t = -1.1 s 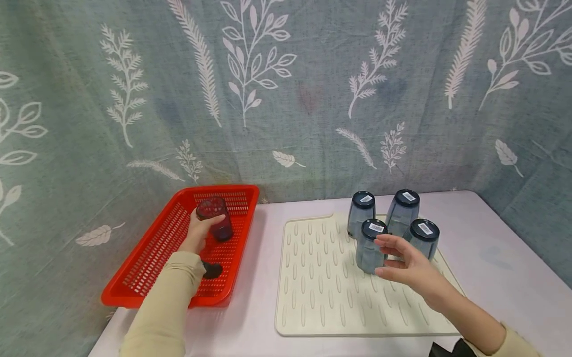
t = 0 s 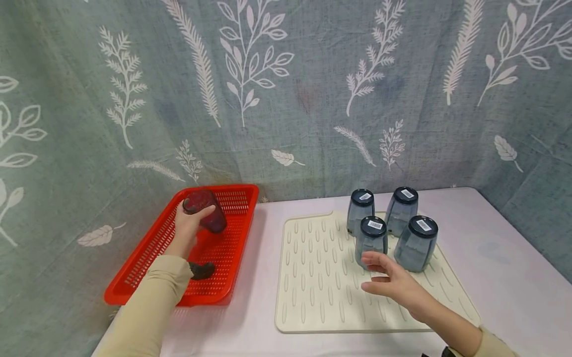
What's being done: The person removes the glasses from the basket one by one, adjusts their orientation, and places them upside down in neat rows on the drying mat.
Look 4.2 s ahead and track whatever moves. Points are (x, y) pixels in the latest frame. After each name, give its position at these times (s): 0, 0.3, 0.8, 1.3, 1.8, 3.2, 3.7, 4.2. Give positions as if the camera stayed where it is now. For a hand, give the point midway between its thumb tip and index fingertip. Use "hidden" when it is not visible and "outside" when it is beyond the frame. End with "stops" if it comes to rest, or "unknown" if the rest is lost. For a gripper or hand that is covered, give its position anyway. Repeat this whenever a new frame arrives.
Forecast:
translucent blue-gray drinking glass: (206, 211) (204, 205) (211, 197) (228, 198) (244, 198) (283, 216) (297, 225) (305, 231)
left hand: (189, 201) (188, 196) (194, 189) (207, 191) (223, 191) (259, 214) (273, 222) (280, 226)
right hand: (351, 267) (349, 267) (346, 265) (340, 262) (332, 256) (317, 238) stops

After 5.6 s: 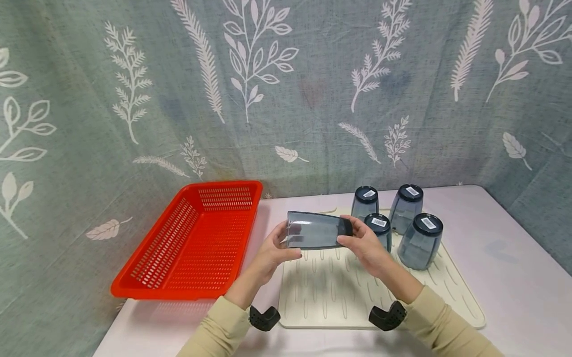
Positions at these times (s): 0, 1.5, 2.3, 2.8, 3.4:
translucent blue-gray drinking glass: (318, 230) (313, 226) (316, 203) (319, 201) (324, 212)
left hand: (287, 235) (294, 246) (276, 249) (276, 247) (278, 244)
right hand: (327, 227) (316, 205) (306, 185) (304, 185) (309, 194)

